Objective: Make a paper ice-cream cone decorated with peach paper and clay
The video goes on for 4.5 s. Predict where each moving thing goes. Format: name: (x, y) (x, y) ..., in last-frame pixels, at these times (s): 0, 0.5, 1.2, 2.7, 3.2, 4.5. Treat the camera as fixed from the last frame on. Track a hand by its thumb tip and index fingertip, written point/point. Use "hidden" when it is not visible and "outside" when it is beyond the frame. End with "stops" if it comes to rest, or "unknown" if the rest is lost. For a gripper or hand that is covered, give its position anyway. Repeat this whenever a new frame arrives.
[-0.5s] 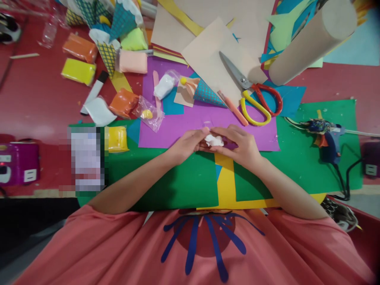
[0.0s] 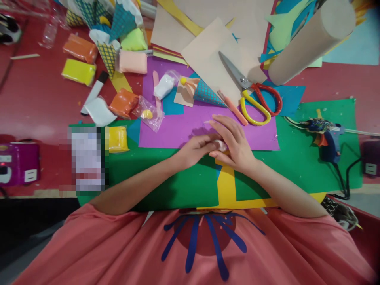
piece of white clay: (221, 145) hidden hidden (226, 132) (217, 136) (214, 135)
clear plastic bag of white clay: (166, 85) (166, 85) (143, 74) (141, 76) stops
left hand: (225, 143)/(229, 143) (210, 137)/(227, 119) (140, 87)/(163, 77) (206, 129)/(214, 126) (219, 144)/(219, 137) (217, 144)/(216, 120)
right hand: (209, 155)/(205, 121) (202, 153)/(189, 137) (231, 123)/(237, 146) (223, 133)/(217, 128) (223, 136)/(212, 129) (217, 136)/(213, 132)

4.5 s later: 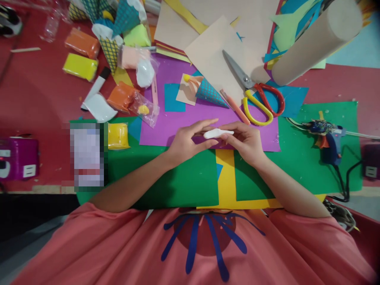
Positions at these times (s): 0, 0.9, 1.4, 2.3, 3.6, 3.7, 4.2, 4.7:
piece of white clay: (216, 134) (217, 137) (216, 137) (218, 135) (223, 132) (223, 133) (224, 133) (220, 135)
left hand: (219, 143)/(219, 120) (216, 144)/(216, 134) (217, 147)/(216, 134) (216, 142)/(217, 132) (213, 137)/(214, 130) (213, 137)/(213, 131) (212, 138)/(213, 131) (215, 140)/(215, 134)
right hand: (219, 135)/(215, 131) (216, 143)/(213, 132) (217, 140)/(215, 140) (218, 139)/(214, 126) (220, 136)/(216, 125) (218, 137)/(216, 126) (220, 137)/(218, 132) (217, 142)/(215, 132)

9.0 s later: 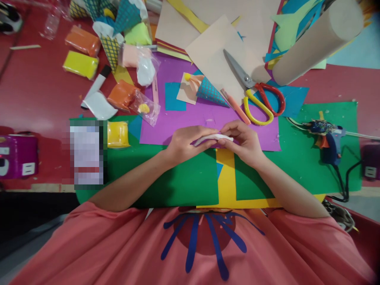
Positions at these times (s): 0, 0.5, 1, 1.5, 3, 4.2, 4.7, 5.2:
piece of white clay: (216, 137) (218, 137) (219, 137) (220, 137) (215, 137) (206, 137) (214, 136) (213, 137)
left hand: (216, 144)/(216, 132) (216, 144)/(220, 128) (215, 142)/(219, 131) (216, 145)/(222, 133) (224, 141)/(216, 134) (225, 140)/(216, 138) (225, 140)/(218, 132) (221, 134)/(218, 132)
right hand: (218, 141)/(220, 134) (217, 142)/(219, 137) (217, 143)/(218, 137) (218, 142)/(218, 135) (216, 144)/(213, 137) (216, 144)/(212, 141) (217, 139)/(216, 136) (217, 140)/(212, 134)

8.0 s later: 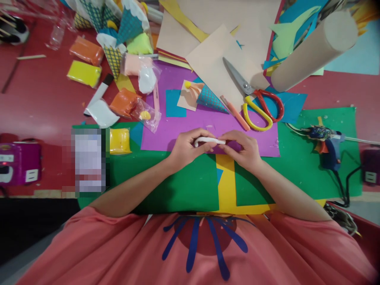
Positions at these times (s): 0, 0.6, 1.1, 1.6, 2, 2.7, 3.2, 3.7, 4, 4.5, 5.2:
piece of white clay: (208, 140) (210, 141) (209, 142) (211, 142) (208, 141) (211, 142) (211, 142) (214, 142) (213, 141) (215, 144) (212, 141)
right hand: (219, 146)/(214, 140) (220, 144)/(216, 141) (219, 144)/(217, 142) (219, 150)/(218, 143) (221, 145)/(219, 143) (219, 151)/(216, 139) (218, 156)/(219, 131) (219, 152)/(218, 135) (225, 142)/(222, 140) (221, 146)/(218, 144) (222, 145)/(219, 144)

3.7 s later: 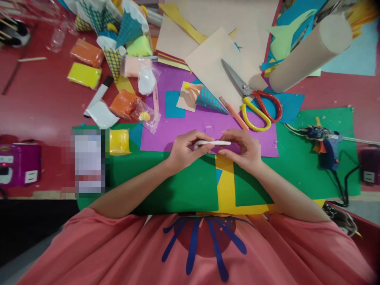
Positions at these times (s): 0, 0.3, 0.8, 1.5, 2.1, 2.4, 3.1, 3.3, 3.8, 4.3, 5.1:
right hand: (218, 152)/(217, 136) (224, 142)/(221, 140) (219, 147)/(217, 145) (220, 146)/(218, 145) (216, 153)/(214, 141) (220, 147)/(216, 146) (216, 149)/(214, 145) (219, 145)/(217, 144) (217, 145)/(216, 143) stops

